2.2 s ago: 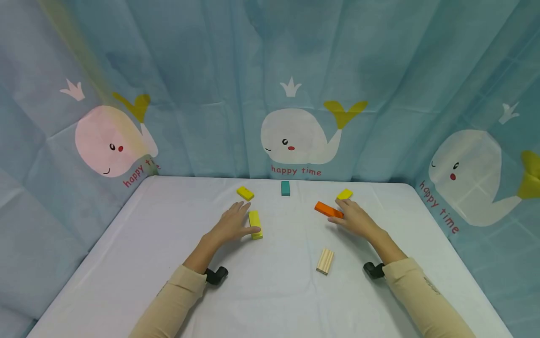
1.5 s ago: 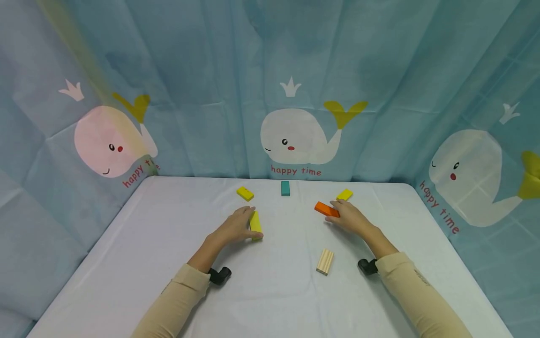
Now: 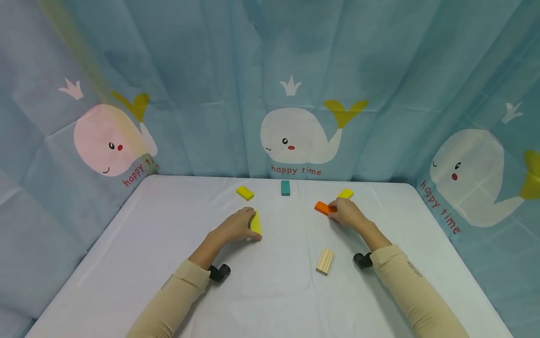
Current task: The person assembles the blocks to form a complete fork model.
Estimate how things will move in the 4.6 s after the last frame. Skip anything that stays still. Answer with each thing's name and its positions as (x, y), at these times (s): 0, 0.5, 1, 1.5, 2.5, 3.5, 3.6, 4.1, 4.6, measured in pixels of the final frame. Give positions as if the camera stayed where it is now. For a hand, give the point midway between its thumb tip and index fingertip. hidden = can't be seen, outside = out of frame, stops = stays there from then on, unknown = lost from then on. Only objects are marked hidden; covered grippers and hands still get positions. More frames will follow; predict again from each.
long yellow block: (256, 224) (255, 224) (257, 224) (267, 225) (285, 228) (291, 233) stops
left hand: (253, 226) (252, 227) (255, 228) (265, 228) (285, 231) (291, 235) stops

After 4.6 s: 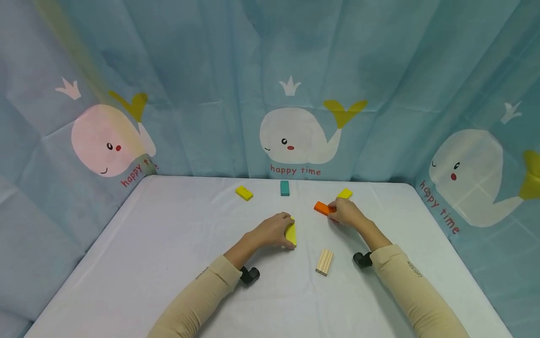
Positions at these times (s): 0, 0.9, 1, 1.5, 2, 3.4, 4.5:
long orange block: (327, 210) (322, 210) (321, 209) (313, 208) (303, 208) (292, 213) (291, 214)
right hand: (325, 212) (320, 212) (319, 211) (309, 210) (299, 209) (286, 215) (290, 215)

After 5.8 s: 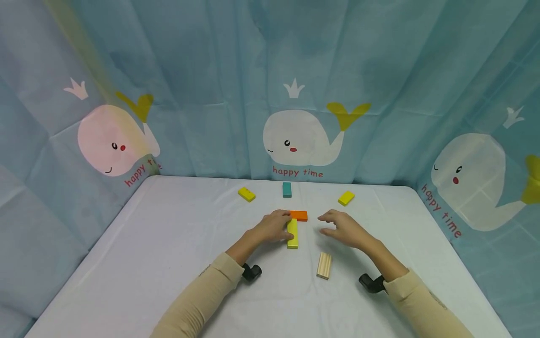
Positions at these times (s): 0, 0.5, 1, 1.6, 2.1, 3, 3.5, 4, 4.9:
natural wood block: (324, 266) (324, 266) (324, 266) (324, 265) (324, 266) (324, 266) (323, 266) (323, 265) (311, 260)
right hand: (315, 226) (321, 236) (319, 251) (317, 268) (318, 270) (319, 272) (320, 271) (318, 269) (305, 265)

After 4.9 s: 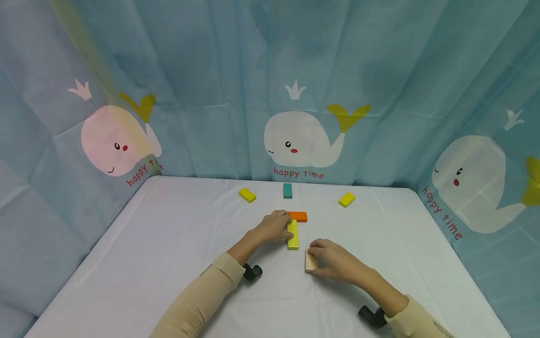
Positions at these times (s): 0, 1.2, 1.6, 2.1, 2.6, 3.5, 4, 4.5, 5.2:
natural wood block: (311, 261) (295, 260) stops
right hand: (305, 265) (290, 266) (289, 267) (289, 267) (289, 267) (288, 267) (290, 264) (303, 238) (324, 207)

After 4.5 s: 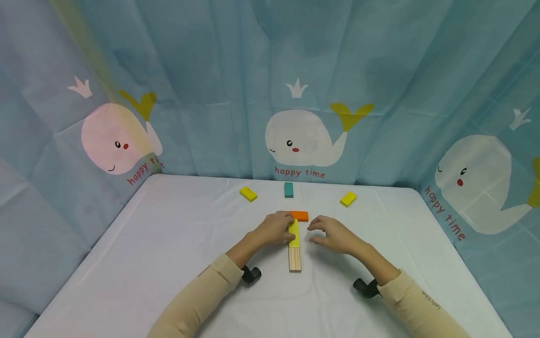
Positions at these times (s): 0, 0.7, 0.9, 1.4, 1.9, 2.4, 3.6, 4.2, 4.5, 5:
right hand: (304, 238) (326, 207) (331, 202) (338, 198) stops

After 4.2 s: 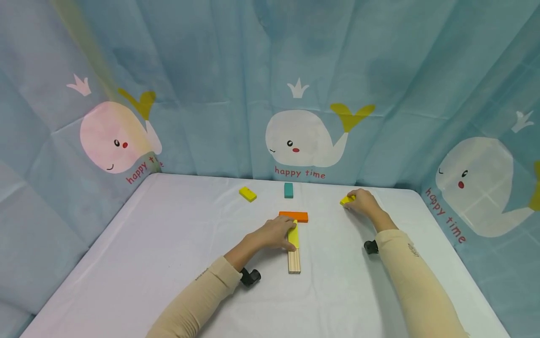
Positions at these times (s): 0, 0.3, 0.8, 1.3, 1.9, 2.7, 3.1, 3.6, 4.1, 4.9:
short yellow block: (348, 199) (348, 199) (345, 199) (339, 196) (330, 195) (317, 196) (312, 198) (308, 201) stops
right hand: (343, 201) (343, 202) (340, 201) (333, 199) (324, 198) (310, 200) (304, 202) (300, 206) stops

